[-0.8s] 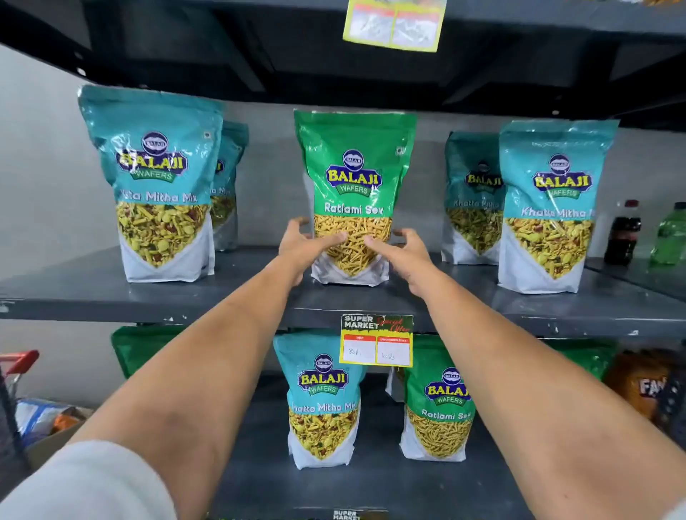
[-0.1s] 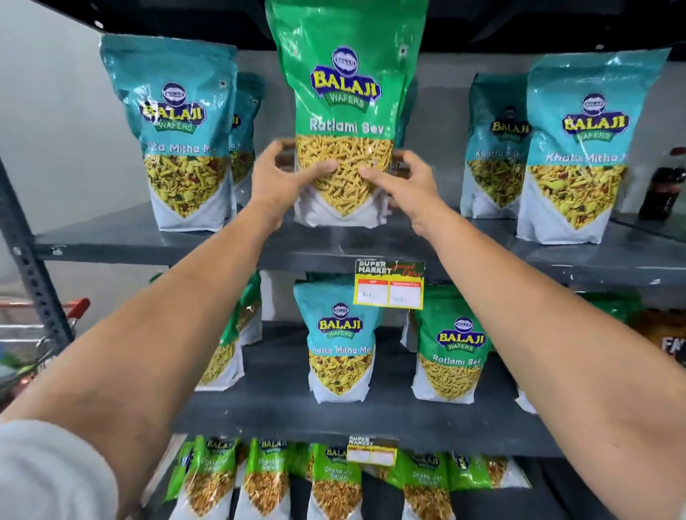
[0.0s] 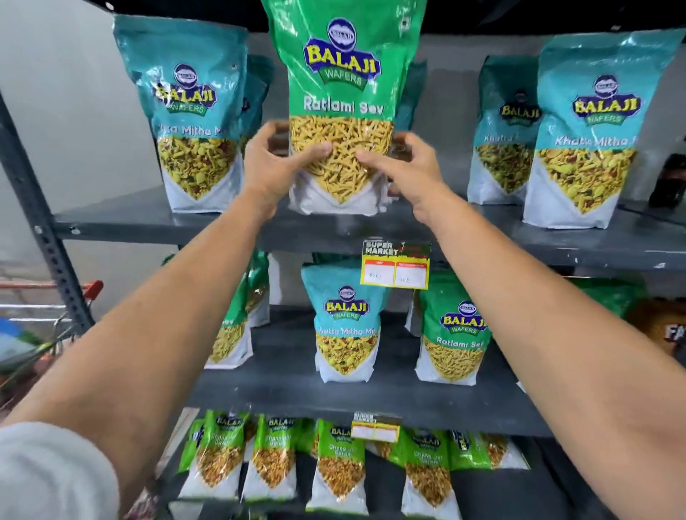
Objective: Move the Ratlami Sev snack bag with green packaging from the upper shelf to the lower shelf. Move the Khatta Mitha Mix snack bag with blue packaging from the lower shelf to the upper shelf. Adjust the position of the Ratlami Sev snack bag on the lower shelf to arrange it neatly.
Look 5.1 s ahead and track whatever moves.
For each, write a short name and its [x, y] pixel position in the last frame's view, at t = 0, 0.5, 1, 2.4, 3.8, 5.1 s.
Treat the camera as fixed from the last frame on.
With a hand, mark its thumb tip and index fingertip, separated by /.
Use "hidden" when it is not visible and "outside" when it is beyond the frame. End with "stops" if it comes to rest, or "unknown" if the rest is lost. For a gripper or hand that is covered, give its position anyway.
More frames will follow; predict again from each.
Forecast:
green Ratlami Sev snack bag: [341, 91] [242, 249] [255, 324] [266, 332] stops
blue Khatta Mitha Mix snack bag: [346, 322] [346, 322] [346, 322] [365, 336] [389, 118] hidden
left hand: [329, 149]/[302, 133] [234, 313]/[219, 278] [254, 368]/[237, 345] [363, 381]/[339, 365] [372, 160]/[349, 145] [259, 382]/[234, 375]
right hand: [356, 154]/[378, 144] [262, 313]/[293, 283] [268, 364]/[296, 341] [385, 379]/[399, 362] [405, 166]/[415, 163] [295, 399]/[314, 380]

